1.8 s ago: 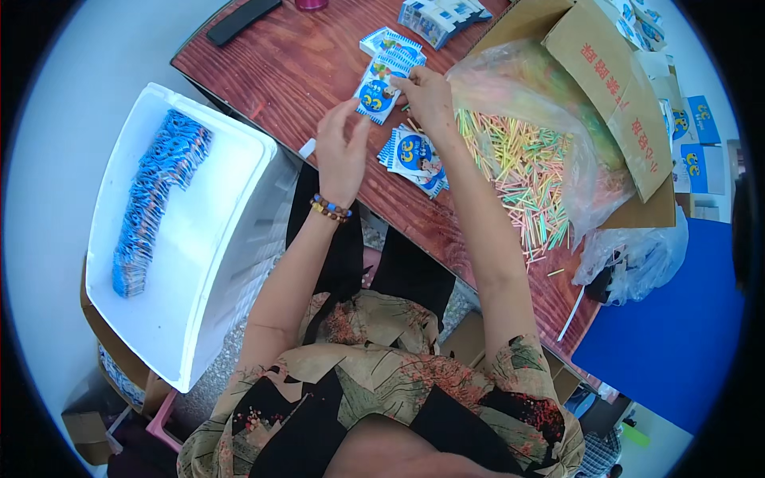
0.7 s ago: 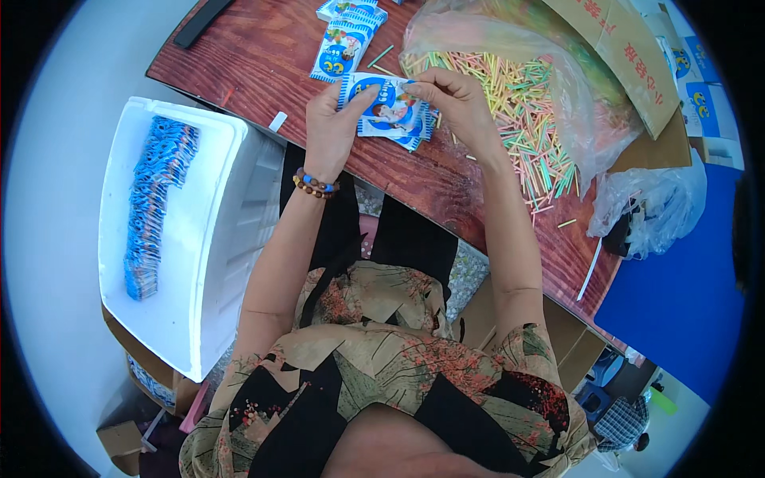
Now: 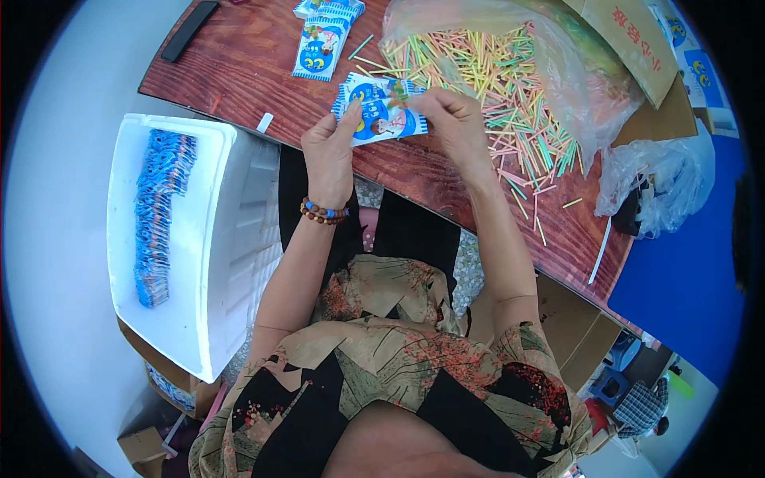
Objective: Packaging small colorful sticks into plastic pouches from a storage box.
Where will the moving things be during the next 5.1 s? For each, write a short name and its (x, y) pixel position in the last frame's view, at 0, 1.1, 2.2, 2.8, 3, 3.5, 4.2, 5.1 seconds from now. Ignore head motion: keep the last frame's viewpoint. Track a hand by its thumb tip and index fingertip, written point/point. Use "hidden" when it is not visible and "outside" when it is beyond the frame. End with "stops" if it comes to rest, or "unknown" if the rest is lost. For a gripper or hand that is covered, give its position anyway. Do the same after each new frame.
blue and white printed pouch: (384, 116) (391, 125) (393, 129) (394, 128) (395, 127) (395, 115) (403, 119) (400, 109)
bunch of colorful sticks: hidden hidden hidden (497, 60) (475, 67) (490, 90) (457, 98) (434, 102)
left hand: (354, 106)/(364, 104) (360, 117)/(375, 124) (366, 116)/(376, 111) (364, 115)/(375, 111) (366, 115)/(376, 111) (363, 111)/(378, 116) (372, 112)/(390, 112) (366, 100)/(388, 96)
right hand: (412, 107)/(406, 106) (480, 32)/(495, 17) (481, 40)/(481, 30) (494, 49)/(485, 45) (463, 63)/(463, 59) (504, 79)/(478, 71) (453, 90)/(431, 79) (466, 80)/(419, 54)

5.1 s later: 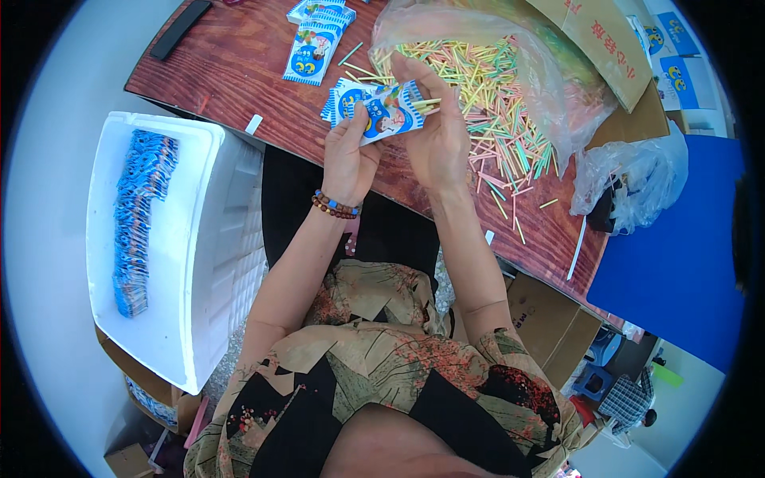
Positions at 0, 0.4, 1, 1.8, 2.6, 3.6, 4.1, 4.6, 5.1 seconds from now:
blue and white printed pouch: (388, 114) (385, 111) (357, 99) (321, 92) (304, 59) stops
blue and white printed pouch: (355, 98) (355, 98) (355, 98) (355, 98) (355, 98) (360, 105) (376, 112) (369, 148) (375, 151)
left hand: (356, 105)/(376, 101) (352, 104)/(375, 100) (328, 102)/(349, 90) (312, 95)/(320, 80) (312, 92)/(297, 74) (345, 112)/(320, 91) (353, 105)/(358, 98) (352, 133)/(358, 127) (343, 134)/(359, 133)
right hand: (454, 87)/(410, 62) (457, 81)/(410, 53) (398, 93)/(418, 51) (334, 84)/(330, 83) (336, 45)/(347, 39) (397, 83)/(392, 77) (398, 109)/(395, 103) (390, 141)/(390, 144) (403, 157)/(402, 138)

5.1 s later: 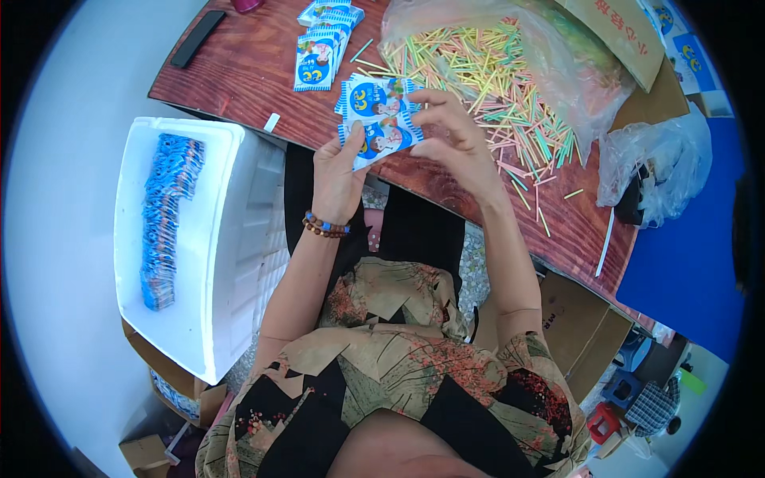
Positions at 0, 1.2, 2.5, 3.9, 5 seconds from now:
blue and white printed pouch: (382, 136) (387, 137) (387, 133) (448, 72) (429, 92)
bunch of colorful sticks: hidden hidden (535, 62) (483, 94) (495, 70)
left hand: (356, 125)/(373, 123) (355, 125)/(371, 130) (358, 123)/(374, 126) (417, 62)/(439, 64) (391, 83)/(412, 80)
right hand: (416, 144)/(413, 125) (542, 87)/(543, 84) (528, 70)/(533, 62) (485, 84)/(472, 87) (475, 60)/(458, 40)

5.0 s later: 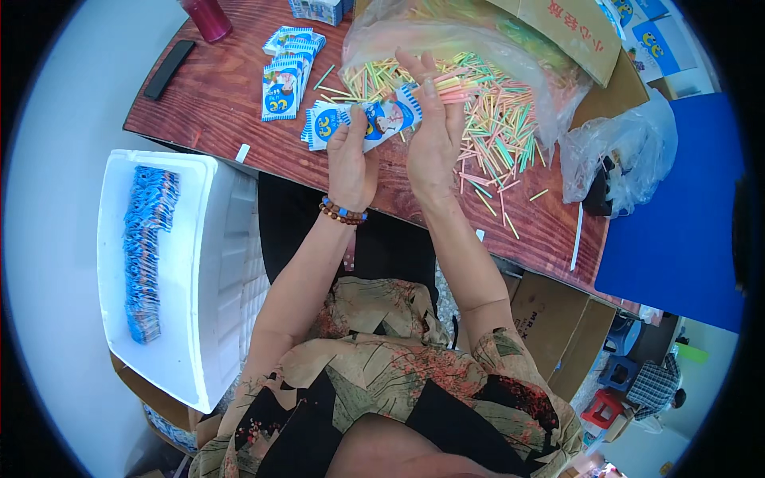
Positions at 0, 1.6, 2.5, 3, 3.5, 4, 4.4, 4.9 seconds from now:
blue and white printed pouch: (387, 116) (305, 82) (275, 98) stops
blue and white printed pouch: (332, 124) (332, 124) (345, 125) (341, 124) (355, 144) (352, 150) (367, 157) (365, 157)
left hand: (352, 110)/(371, 106) (269, 103)/(286, 80) (329, 128)/(310, 127) (327, 119)/(331, 108) (330, 134)/(336, 130) (327, 137)/(342, 140) (339, 148)/(349, 144) (336, 148)/(347, 142)
right hand: (428, 83)/(412, 64) (323, 85)/(324, 87) (365, 110)/(370, 106) (365, 115)/(361, 113) (375, 134)/(376, 137) (394, 156)/(389, 153) (490, 102)/(491, 99) (472, 84)/(475, 79)

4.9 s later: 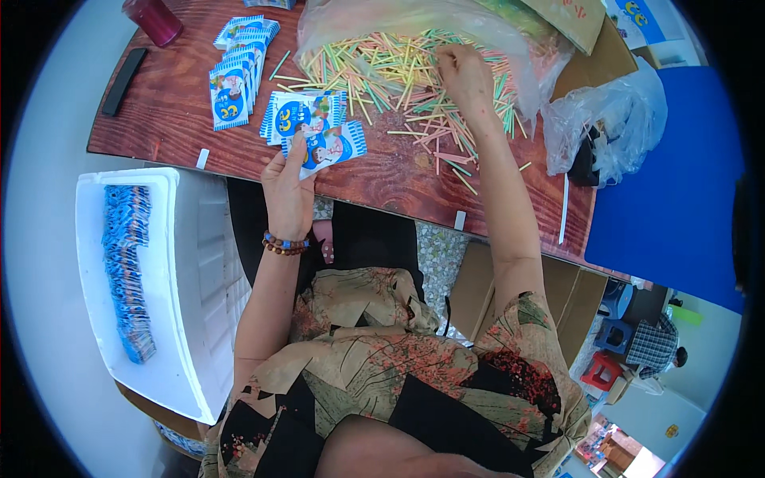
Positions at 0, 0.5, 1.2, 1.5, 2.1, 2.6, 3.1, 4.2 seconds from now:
blue and white printed pouch: (327, 147) (324, 147) (327, 142) (325, 145) (322, 146) (323, 146) (347, 76) (344, 72)
left hand: (296, 142)/(308, 134) (291, 141)/(305, 135) (294, 138)/(308, 130) (290, 137)/(305, 131) (292, 139)/(305, 130) (294, 138)/(306, 129) (310, 75)/(331, 63) (318, 80)/(338, 73)
right hand: (441, 56)/(443, 51) (422, 38)/(416, 29) (440, 34)/(435, 23) (448, 44)/(440, 31) (426, 45)/(425, 37) (435, 44)/(435, 33) (386, 121)/(386, 133) (392, 81)/(373, 87)

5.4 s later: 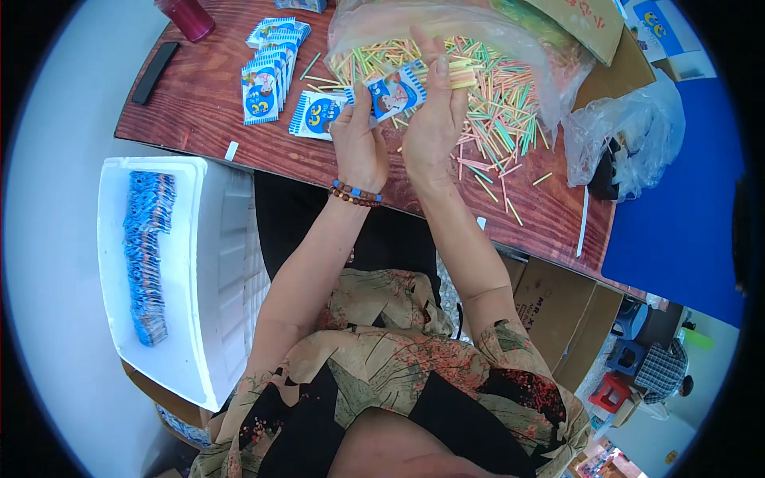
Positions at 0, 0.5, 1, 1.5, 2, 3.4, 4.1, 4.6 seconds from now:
blue and white printed pouch: (391, 93) (381, 90) (388, 104) (387, 116) (352, 109) (258, 94) stops
few green and yellow sticks: (484, 183) (484, 183) (476, 176) (479, 88) hidden hidden hidden hidden
left hand: (358, 85)/(377, 85) (355, 84)/(378, 83) (354, 102)/(374, 99) (352, 107)/(378, 103) (322, 107)/(345, 96) (273, 122)/(248, 107) (319, 119)/(299, 123) (313, 105)/(283, 91)
right hand: (454, 63)/(427, 36) (406, 81)/(424, 43) (485, 186)/(488, 174) (473, 97)/(478, 98) (389, 94)/(388, 71) (289, 75)/(301, 65) (352, 93)/(361, 83) (365, 81)/(364, 81)

